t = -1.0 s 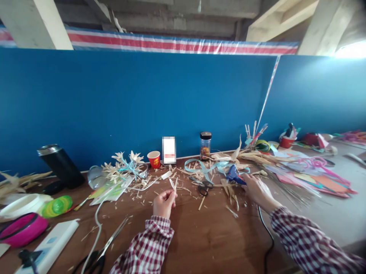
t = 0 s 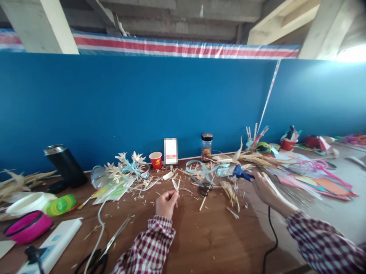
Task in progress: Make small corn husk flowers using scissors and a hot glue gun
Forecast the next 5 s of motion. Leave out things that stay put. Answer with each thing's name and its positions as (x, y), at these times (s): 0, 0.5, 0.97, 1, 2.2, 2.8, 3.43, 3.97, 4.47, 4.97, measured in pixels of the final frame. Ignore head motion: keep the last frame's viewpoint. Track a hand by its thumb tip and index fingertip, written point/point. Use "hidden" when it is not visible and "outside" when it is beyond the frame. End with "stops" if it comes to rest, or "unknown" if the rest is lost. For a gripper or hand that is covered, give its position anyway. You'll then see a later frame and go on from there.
blue hot glue gun: (242, 174) (259, 165) (261, 161) (260, 161) (193, 174) (194, 174) (195, 179) (192, 187) (191, 188) hidden
small corn husk flower: (177, 186) (177, 186) (177, 186) (177, 186) (184, 188) (185, 189) (174, 184) stops
left hand: (179, 190)/(179, 193) (180, 191)/(179, 195) (180, 191)/(179, 195) (180, 191)/(179, 194) (186, 194)/(186, 197) (187, 195)/(187, 199) (176, 190)/(176, 193) stops
right hand: (253, 178)/(248, 174) (264, 170)/(261, 168) (265, 164)/(263, 169) (263, 165)/(261, 170) (185, 191)/(192, 183) (187, 190)/(194, 184) (199, 188)/(197, 199) (197, 196)/(197, 206) (196, 198)/(196, 206) unknown

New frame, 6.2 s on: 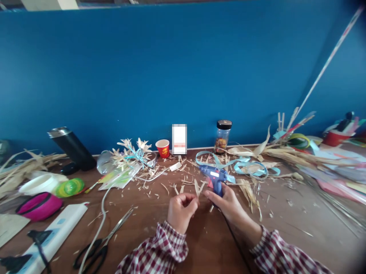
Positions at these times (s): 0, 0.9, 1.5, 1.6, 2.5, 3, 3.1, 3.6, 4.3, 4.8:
blue hot glue gun: (216, 177) (216, 178) (217, 177) (217, 177) (219, 176) (207, 189) stops
small corn husk flower: (198, 190) (204, 193) (204, 192) (204, 192) (201, 191) (176, 176) stops
left hand: (199, 197)/(198, 201) (204, 203)/(204, 207) (205, 202)/(204, 205) (205, 203)/(205, 204) (200, 198)/(201, 204) (179, 182)/(180, 184) stops
right hand: (206, 191)/(209, 190) (205, 192)/(208, 190) (205, 191)/(211, 193) (205, 190)/(211, 192) (208, 186)/(213, 187) (213, 192)/(201, 199) (212, 193)/(201, 200) stops

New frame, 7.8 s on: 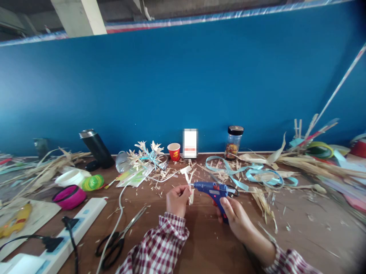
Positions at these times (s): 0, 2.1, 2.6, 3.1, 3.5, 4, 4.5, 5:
blue hot glue gun: (217, 193) (296, 206) (301, 210) stops
small corn husk flower: (189, 180) (183, 175) (176, 173) (176, 171) (177, 173) (182, 174) (200, 184) (203, 186)
corn husk petal: hidden (186, 196) (186, 196) (186, 196) (186, 196) (196, 206) (209, 187) (207, 191)
left hand: (192, 185)/(193, 189) (186, 182)/(185, 184) (180, 179)/(180, 181) (179, 179)/(179, 181) (180, 179)/(180, 181) (185, 181)/(185, 185) (201, 191)/(202, 194) (204, 194)/(204, 194)
right hand: (221, 197)/(214, 205) (302, 206)/(300, 198) (191, 202)/(191, 203) (197, 191)/(193, 190) (196, 195)/(193, 196) (202, 209)/(199, 209) (213, 190)/(214, 192) (209, 194)/(210, 197)

